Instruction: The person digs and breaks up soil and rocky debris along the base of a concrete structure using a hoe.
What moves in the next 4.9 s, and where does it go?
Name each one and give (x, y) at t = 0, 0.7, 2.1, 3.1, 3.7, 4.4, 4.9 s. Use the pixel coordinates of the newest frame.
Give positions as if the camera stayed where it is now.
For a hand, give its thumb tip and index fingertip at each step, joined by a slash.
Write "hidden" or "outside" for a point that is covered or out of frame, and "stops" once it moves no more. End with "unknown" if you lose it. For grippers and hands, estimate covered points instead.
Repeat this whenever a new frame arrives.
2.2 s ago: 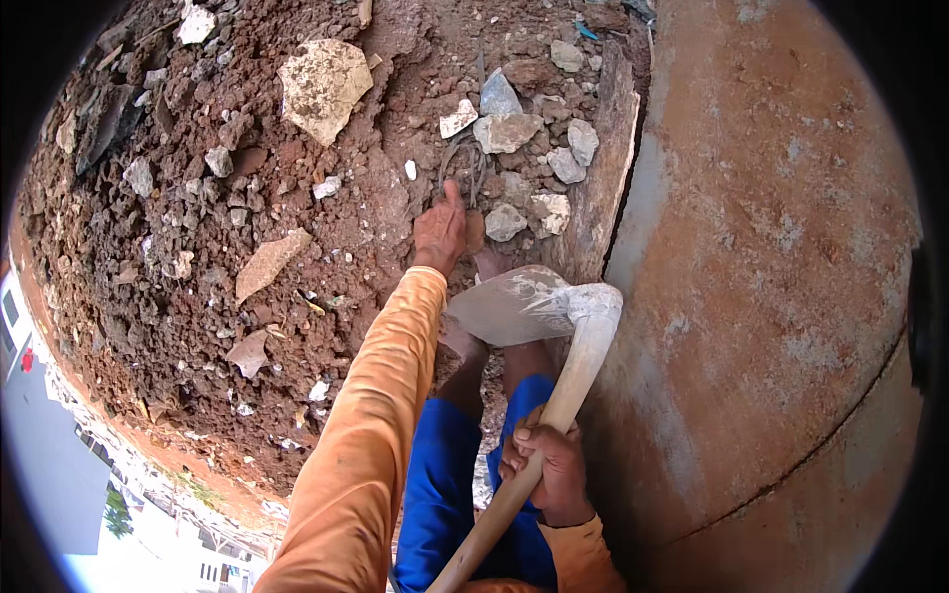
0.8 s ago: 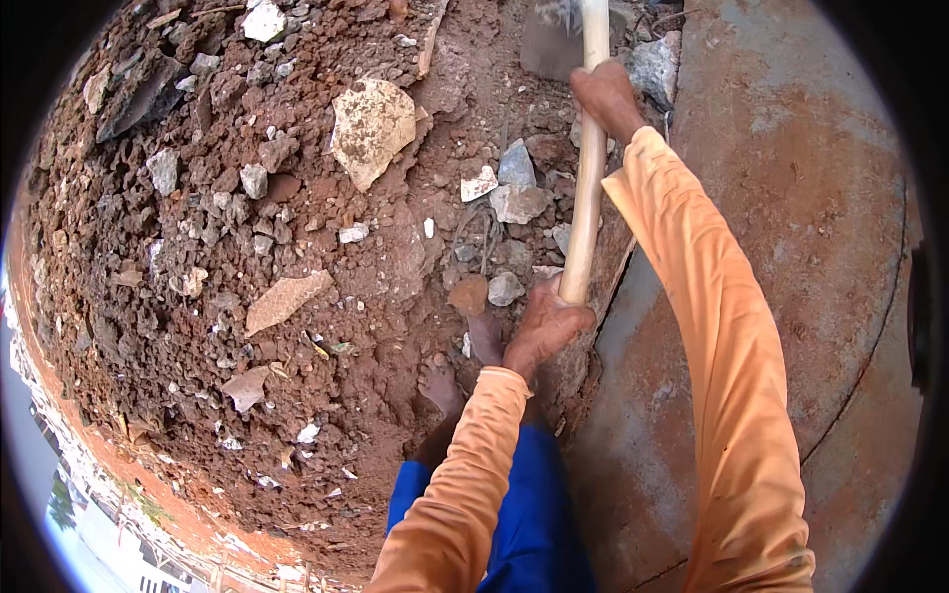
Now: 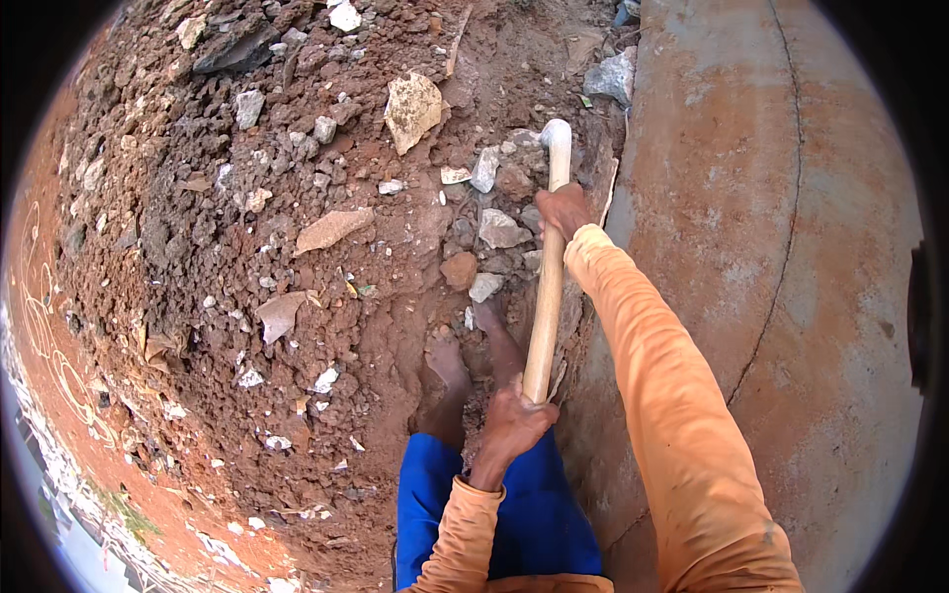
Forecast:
hoe with wooden handle: (553, 252) (325, 514) (549, 282) (549, 219) (536, 216) (508, 321) (267, 553)
flat blue-gray stone: (485, 169) (514, 154) (503, 214) (255, 467) stops
left hand: (543, 408)/(536, 396) outside (519, 430)/(505, 408) (505, 446)/(483, 431) (538, 354)/(524, 340) (516, 464)/(505, 452) outside
right hand: (547, 199)/(549, 209) (284, 553)/(295, 553) (538, 263)/(536, 271) (520, 224)/(529, 226) (525, 187)/(532, 193) (499, 301)/(499, 309) (244, 563)/(248, 557)

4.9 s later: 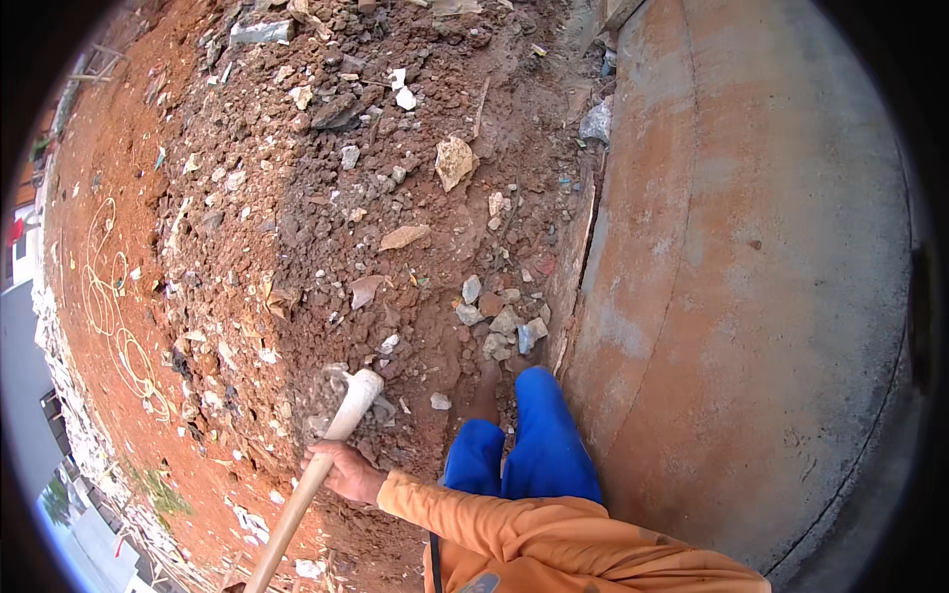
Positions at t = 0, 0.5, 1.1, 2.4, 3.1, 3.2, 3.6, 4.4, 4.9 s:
hoe with wooden handle: (323, 460) (514, 275) (533, 272) (527, 335) (553, 245) (551, 258) (518, 343) (513, 285) (526, 322)
left hand: outside/(256, 590) (469, 430)/(462, 420) (530, 379)/(523, 372) (516, 461)/(508, 455) (537, 346)/(530, 336) (536, 362)/(530, 352) (495, 459)/(489, 449) (518, 378)/(514, 374) (535, 415)/(527, 407)
right hand: (311, 445)/(313, 447) (498, 255)/(508, 253) (527, 261)/(526, 266) (511, 360)/(518, 353) (546, 245)/(547, 250) (542, 259)/(543, 265) (503, 352)/(514, 344) (509, 283)/(518, 285) (518, 313)/(520, 317)

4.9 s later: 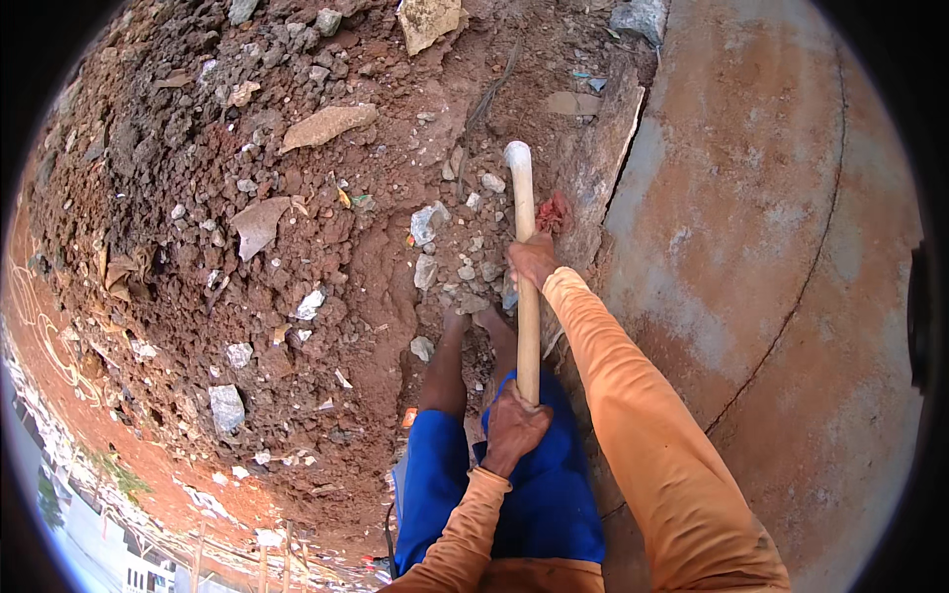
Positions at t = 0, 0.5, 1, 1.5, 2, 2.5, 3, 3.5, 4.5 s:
hoe with wooden handle: (526, 267) (393, 418) outside outside (191, 549) (186, 534) (198, 542) (189, 544) (184, 527)
left hand: (537, 408)/(523, 391) outside outside outside (237, 585)/(240, 579) (220, 561)/(224, 557) (229, 565)/(234, 563) (217, 575)/(211, 565) (208, 557)/(196, 549)
right hand: (513, 250)/(516, 257) (430, 273)/(431, 288) outside (374, 567)/(393, 562) (379, 500)/(370, 478) (662, 314)/(659, 303) (636, 369)/(635, 357) (553, 462)/(553, 456) (533, 495)/(533, 486)

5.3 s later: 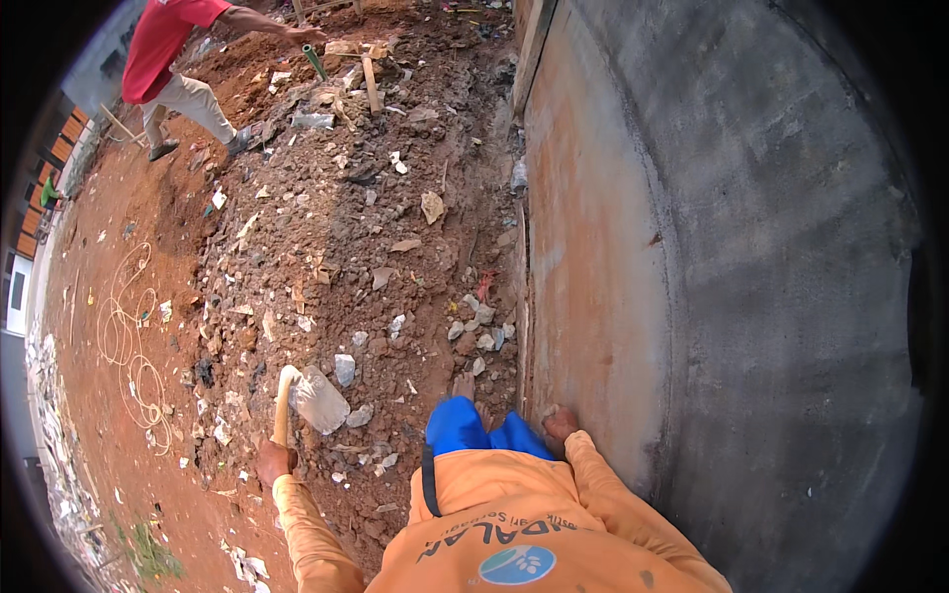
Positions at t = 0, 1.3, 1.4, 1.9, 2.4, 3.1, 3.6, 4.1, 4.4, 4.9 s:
hoe with wooden handle: (282, 408) (286, 399) (286, 402) (286, 399) (287, 413) (291, 406) (306, 396) (404, 357) (483, 378) (497, 358)
left hand: (284, 451)/(274, 450) (292, 441)/(288, 444) (290, 446)/(287, 449) (294, 441)/(289, 445) (301, 433)/(299, 432) (310, 447)/(306, 455) (319, 450)/(315, 456) (401, 439)/(387, 432) (460, 452)/(444, 439) (479, 454)/(475, 450)
right hand: (546, 419)/(544, 417) (549, 370)/(552, 365) (546, 366)/(550, 364) (550, 373)/(554, 370) (544, 360)/(544, 358) (544, 364)/(547, 365) (542, 375)/(543, 370) (448, 347)/(448, 361) (481, 341)/(484, 348) (492, 339)/(495, 343)

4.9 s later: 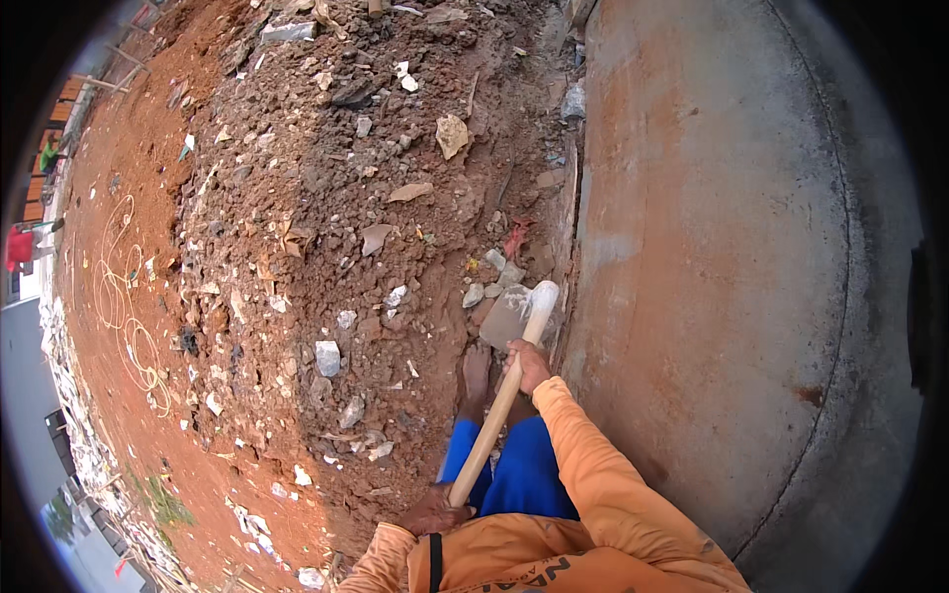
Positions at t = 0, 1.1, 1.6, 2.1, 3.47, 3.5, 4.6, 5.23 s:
hoe with wooden handle: (512, 378) (494, 347) (487, 356) (341, 456) (500, 342) (504, 346) (452, 363) (496, 306)
left hand: (472, 512)/(469, 499) (512, 428)/(506, 428) (468, 439)/(462, 434) outside/(310, 592) (516, 423)/(509, 420) (518, 425)/(510, 421) (417, 498)/(410, 490) (501, 390)/(497, 386)
right hand: (509, 341)/(513, 345) (486, 322)/(494, 323) (490, 321)/(489, 326) (315, 473)/(325, 467) (494, 334)/(503, 332) (495, 336)/(504, 335) (444, 336)/(448, 340) (480, 323)/(491, 321)

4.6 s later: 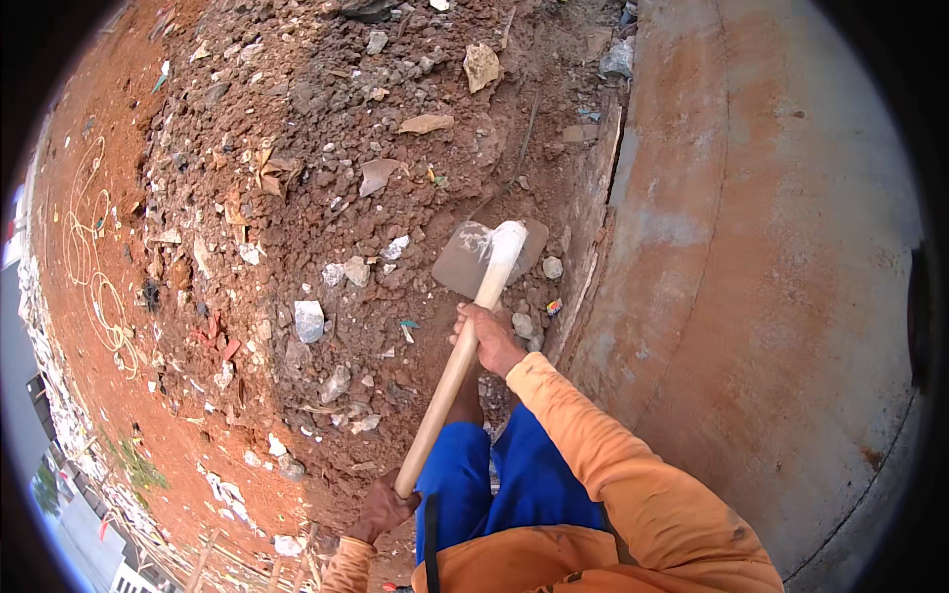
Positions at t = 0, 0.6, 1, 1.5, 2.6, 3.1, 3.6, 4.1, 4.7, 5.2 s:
hoe with wooden handle: (469, 338) (515, 267) (507, 316) (486, 360) (538, 234) (533, 317) (534, 360) (247, 513) (544, 251) (509, 337)
left hand: (419, 496)/(410, 485) (513, 367)/(508, 360) (526, 412)/(520, 414) (482, 453)/(476, 446) (534, 352)/(526, 344) (532, 415)/(527, 415) (528, 449)/(521, 444) outside (530, 348)/(523, 340) (520, 424)/(517, 421)
right hand: (461, 304)/(465, 308) (493, 285)/(506, 284) (488, 334)/(504, 333) (480, 329)/(479, 333) (527, 232)/(536, 237) (520, 319)/(529, 321) (525, 345)/(526, 349) (241, 516)/(238, 514) (525, 276)/(530, 280) (492, 382)/(502, 381)

